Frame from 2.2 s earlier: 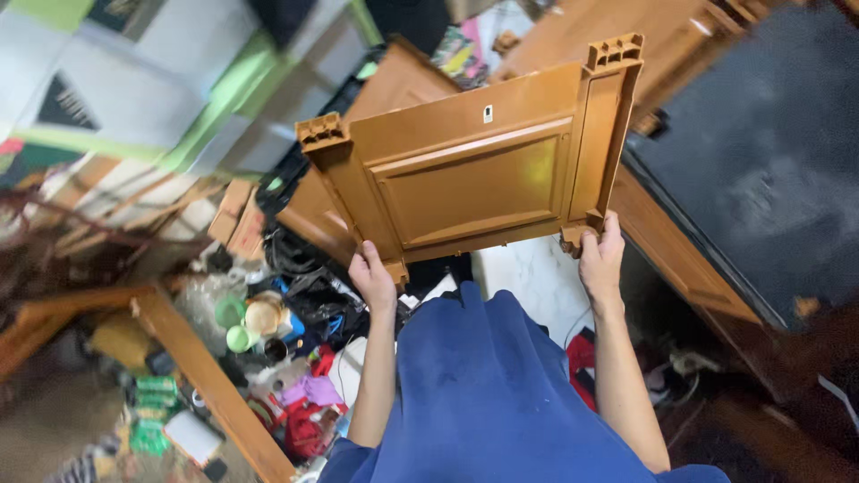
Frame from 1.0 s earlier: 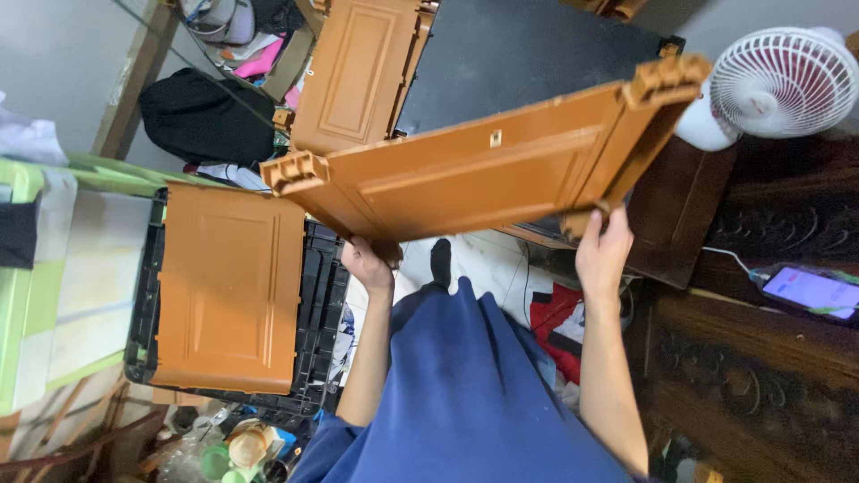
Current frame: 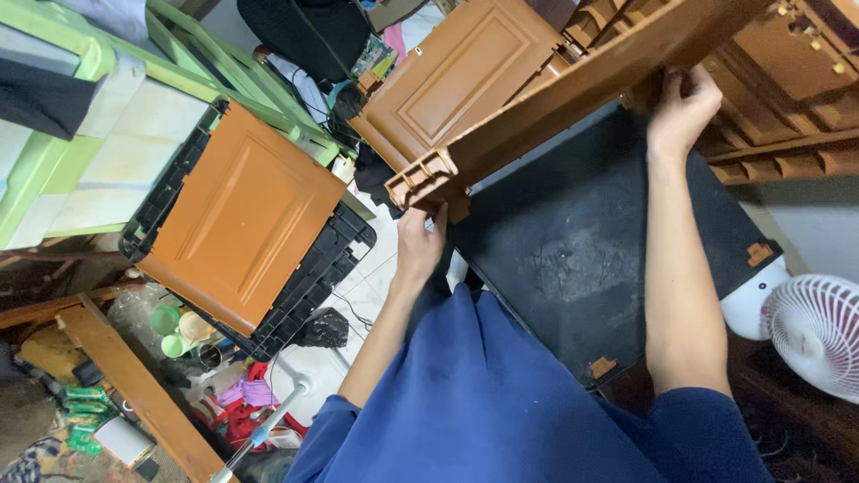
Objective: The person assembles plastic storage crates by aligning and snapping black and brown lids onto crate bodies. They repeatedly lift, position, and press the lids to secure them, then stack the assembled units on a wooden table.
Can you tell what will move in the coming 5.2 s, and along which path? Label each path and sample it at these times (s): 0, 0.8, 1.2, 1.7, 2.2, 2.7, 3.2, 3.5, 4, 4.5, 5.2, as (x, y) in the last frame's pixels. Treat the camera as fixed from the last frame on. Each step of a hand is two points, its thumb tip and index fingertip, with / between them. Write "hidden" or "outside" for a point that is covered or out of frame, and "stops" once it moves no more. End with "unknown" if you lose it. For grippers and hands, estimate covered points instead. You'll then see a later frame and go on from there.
brown plastic panel with corner posts: (564, 107) (569, 116) (531, 96) (554, 103) (557, 98) (569, 106) (553, 122) (557, 128) (556, 116) (555, 129) (560, 101)
left hand: (443, 206)/(440, 198) (467, 210)/(451, 177) (435, 197)/(428, 189) (453, 197)/(442, 180) (455, 206)/(450, 181) (416, 207)/(436, 188) (424, 188)/(442, 175) (434, 205)/(449, 186) (446, 212)/(454, 175) (450, 200)/(460, 178) (439, 205)/(441, 191)
right hand: (675, 58)/(666, 59) (636, 41)/(636, 29) (618, 51)/(620, 50) (616, 52)/(611, 35) (590, 102)/(619, 78) (466, 220)/(476, 197) (464, 216)/(467, 202) (464, 218)/(466, 203) (464, 231)/(472, 201) (449, 243)/(472, 207) (476, 272)/(515, 246)

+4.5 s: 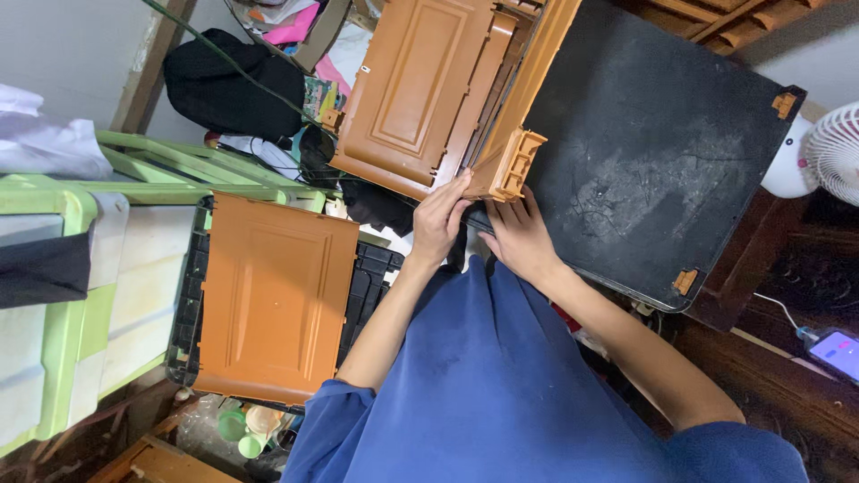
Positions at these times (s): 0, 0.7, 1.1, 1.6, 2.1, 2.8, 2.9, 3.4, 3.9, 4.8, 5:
brown plastic panel with corner posts: (530, 87) (522, 60) (522, 60) (522, 60) (522, 60) (522, 60) (494, 80) (521, 69) (507, 75) stops
left hand: (466, 199)/(466, 175) (457, 209)/(453, 196) (545, 250)/(529, 201) (639, 272)/(621, 216) (622, 274)/(605, 224) (481, 200)/(463, 182) (477, 189)/(467, 178) (477, 182)/(467, 157) (486, 225)/(464, 186) (416, 408)/(409, 403) (392, 406)/(386, 394)
right hand: (482, 238)/(487, 196) (521, 252)/(545, 211) (637, 296)/(690, 284) (647, 317)/(691, 294) (669, 336)/(706, 312) (534, 222)/(537, 212) (512, 198)/(515, 189) (497, 170)/(504, 161) (561, 197)/(557, 204) (435, 360)/(420, 341) (391, 345)/(385, 339)

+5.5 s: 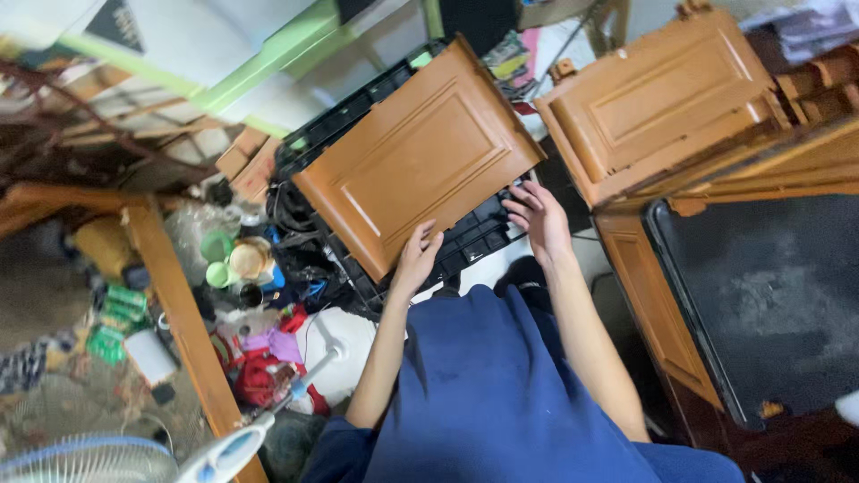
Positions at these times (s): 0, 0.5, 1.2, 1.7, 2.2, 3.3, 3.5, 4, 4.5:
narrow brown plastic door panel: (658, 97) (658, 97) (660, 86) (680, 54) (628, 80) (466, 117) (453, 118) (439, 124) (406, 135)
left hand: (440, 234)/(433, 221) (551, 162)/(556, 150) (582, 148)/(584, 137) (539, 138)/(551, 132) (511, 159)/(515, 147) (378, 201)/(341, 188) (405, 207)/(373, 182) (427, 187)/(407, 155) (532, 116)/(539, 82)
right hand: (540, 187)/(524, 182) (620, 154)/(611, 152) (623, 139)/(620, 141) (658, 107)/(651, 118) (590, 175)/(600, 160) (490, 169)/(491, 152) (481, 170)/(478, 158) (547, 175)/(546, 169) (579, 141)/(556, 143)

